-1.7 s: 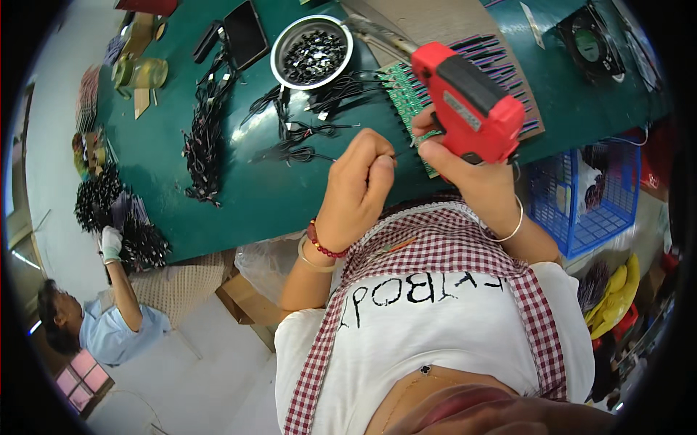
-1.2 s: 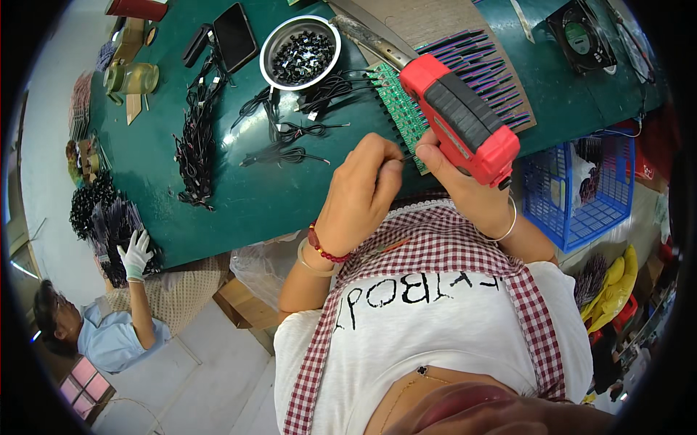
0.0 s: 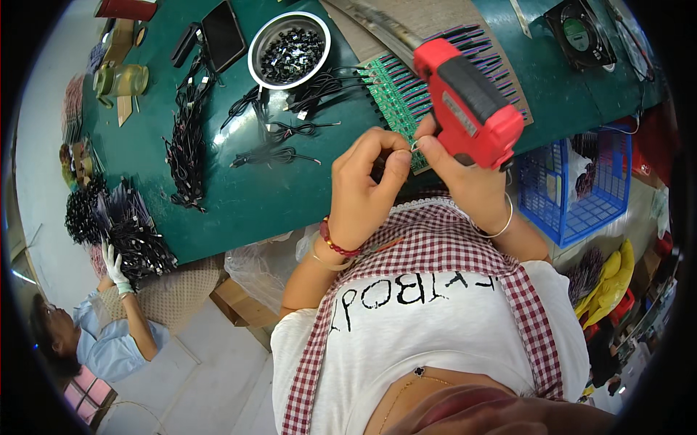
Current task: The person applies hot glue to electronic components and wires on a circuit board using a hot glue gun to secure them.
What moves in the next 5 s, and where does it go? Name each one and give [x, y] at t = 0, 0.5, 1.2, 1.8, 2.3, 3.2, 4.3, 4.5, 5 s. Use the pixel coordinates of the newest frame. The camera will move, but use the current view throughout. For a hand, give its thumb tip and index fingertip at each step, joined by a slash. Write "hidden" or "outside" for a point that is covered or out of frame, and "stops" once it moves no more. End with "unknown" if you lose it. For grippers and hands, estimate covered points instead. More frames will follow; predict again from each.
red soldering gun: [466, 103] [460, 96] [500, 156] [503, 157] [503, 160] [507, 163] [510, 162] [510, 162] [537, 147]
coiled black USB cable: [381, 165] [384, 159] [351, 75] [351, 73] [351, 72] [355, 72] hidden hidden hidden
left hand: [404, 153]/[400, 156] [397, 146]/[393, 140] [373, 86]/[369, 82] [374, 85]/[368, 82] [373, 86]/[368, 83] [373, 85]/[370, 81] stops
right hand: [425, 140]/[425, 128] [420, 142]/[427, 116] [478, 173]/[477, 159] [476, 180]/[479, 162] [478, 178]/[480, 166] [476, 185]/[480, 167] [483, 180]/[485, 161] [483, 180]/[486, 159] [509, 161]/[506, 140]

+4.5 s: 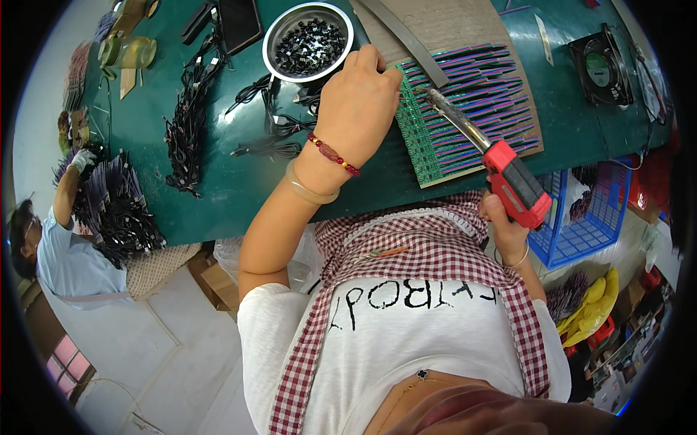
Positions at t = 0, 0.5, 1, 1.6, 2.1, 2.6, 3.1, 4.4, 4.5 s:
red soldering gun: [514, 184] [543, 174] [562, 159] [571, 164] [498, 131] [485, 117] [485, 118] [507, 185] [507, 185]
coiled black USB cable: [284, 149] [284, 149] [284, 149] [249, 154] [381, 176] [399, 180] [392, 180] [375, 81] [375, 81]
left hand: [392, 90]/[388, 85] [393, 90]/[391, 84] [256, 145]/[254, 134] [258, 153]/[247, 140] [391, 177]/[396, 161] [421, 173]/[413, 168] [416, 165]/[407, 163] [392, 98]/[384, 97] [392, 99]/[384, 97]
right hand: [486, 198]/[491, 178] [515, 184]/[514, 163] [539, 165]/[534, 145] [550, 172]/[541, 146] [432, 163]/[438, 120] [441, 160]/[444, 153] [436, 166]/[446, 132] [481, 199]/[483, 190] [480, 200]/[482, 191]

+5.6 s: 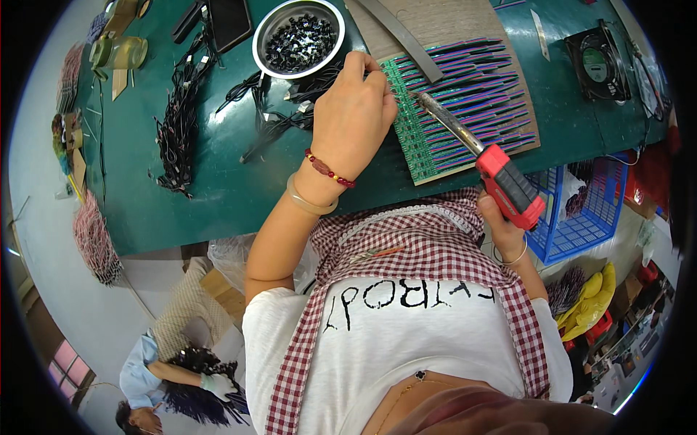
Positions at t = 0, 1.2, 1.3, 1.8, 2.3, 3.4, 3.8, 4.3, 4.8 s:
red soldering gun: [507, 186] [514, 189] [512, 190] [519, 188] [548, 174] [543, 102] [501, 127] [495, 120] [487, 116]
coiled black USB cable: [367, 76] [369, 78] [369, 78] [352, 95] [334, 115] stops
coiled black USB cable: [271, 129] [271, 129] [271, 129] [271, 129] [263, 131] [369, 169] [396, 171] [395, 171] [399, 166]
right hand: [475, 200]/[479, 185] [486, 201]/[488, 182] [480, 202]/[483, 187] [489, 199]/[492, 173] [520, 184]/[515, 158] [488, 124]/[496, 111] [443, 163]/[446, 140] [444, 157]/[447, 138] [441, 154]/[447, 131]

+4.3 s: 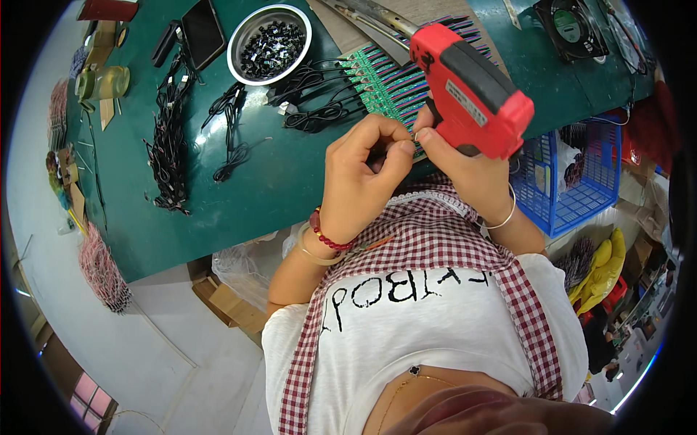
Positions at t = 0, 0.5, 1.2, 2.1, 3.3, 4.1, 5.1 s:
red soldering gun: [468, 92] [462, 91] [498, 166] [495, 171] [494, 177] [514, 166] [549, 124]
coiled black USB cable: [377, 159] [382, 153] [342, 80] [344, 78] [346, 78] [348, 76] [321, 116]
left hand: [405, 145]/[400, 143] [395, 138]/[393, 131] [362, 98]/[357, 93] [362, 96]/[357, 94] [364, 96]/[358, 92] [363, 96]/[358, 91] [233, 125]/[216, 117]
right hand: [423, 137]/[423, 118] [421, 135]/[424, 112] [474, 185]/[473, 162] [466, 192]/[468, 176] [465, 196]/[469, 179] [485, 182]/[484, 153] [532, 138]/[513, 108]

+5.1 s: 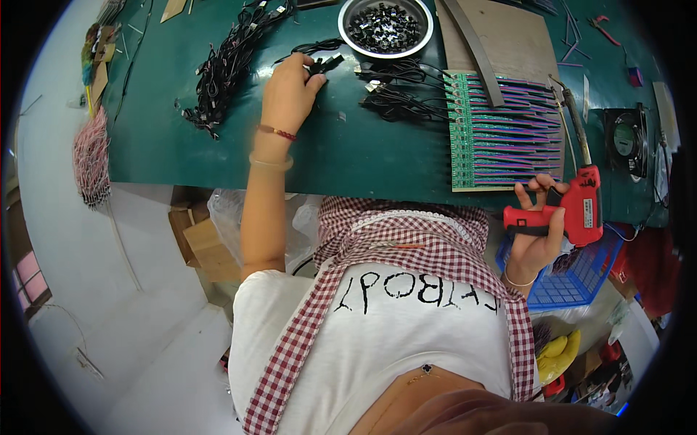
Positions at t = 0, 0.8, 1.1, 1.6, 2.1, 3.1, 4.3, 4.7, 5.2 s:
red soldering gun: [579, 207] [538, 166] [543, 181] [562, 165] [533, 171] [530, 162] [519, 228] [520, 229] [528, 232]
coiled black USB cable: [320, 66] [419, 151] [443, 188] [435, 189] [441, 185] [451, 182] [447, 98] stops
left hand: [310, 73]/[298, 58] [397, 147]/[381, 121] [456, 187]/[458, 179] [455, 184]/[448, 180] [458, 178]/[450, 188] [460, 174]/[462, 172] [447, 124]/[445, 120] stops
right hand: [563, 211]/[557, 182] [479, 177]/[502, 148] [478, 188]/[499, 156] [512, 166]/[519, 159] [483, 183]/[489, 171] [483, 178]/[486, 166] [491, 234]/[495, 225] [491, 235]/[498, 222] [499, 236]/[507, 218]

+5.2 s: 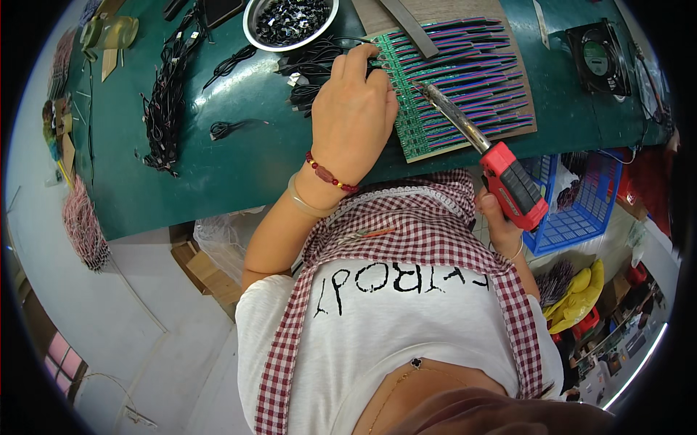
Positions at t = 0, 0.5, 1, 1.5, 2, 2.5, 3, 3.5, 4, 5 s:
red soldering gun: [512, 185] [507, 183] [506, 188] [507, 191] [529, 182] [540, 166] [495, 107] [551, 121] [489, 124] [494, 111]
coiled black USB cable: [371, 66] [372, 66] [378, 61] [383, 58] [361, 83] [338, 112] stops
coiled black USB cable: [224, 129] [224, 129] [224, 129] [224, 129] [224, 129] [276, 117] [389, 169] [385, 174] [395, 168] [397, 164]
left hand: [385, 91]/[380, 90] [385, 89]/[379, 89] [389, 88]/[387, 82] [387, 85]/[386, 82] [351, 98]/[355, 72] [286, 119]/[288, 111] [405, 155]/[405, 153] [411, 163]/[400, 161] [412, 158]/[403, 157] [416, 150]/[412, 145]
right hand: [479, 197]/[485, 174] [474, 197]/[478, 182] [471, 201]/[476, 187] [472, 205]/[478, 189] [496, 191]/[498, 164] [504, 174]/[504, 144] [436, 146]/[449, 98] [474, 134]/[501, 101] [437, 152]/[441, 135] [437, 149]/[445, 121]

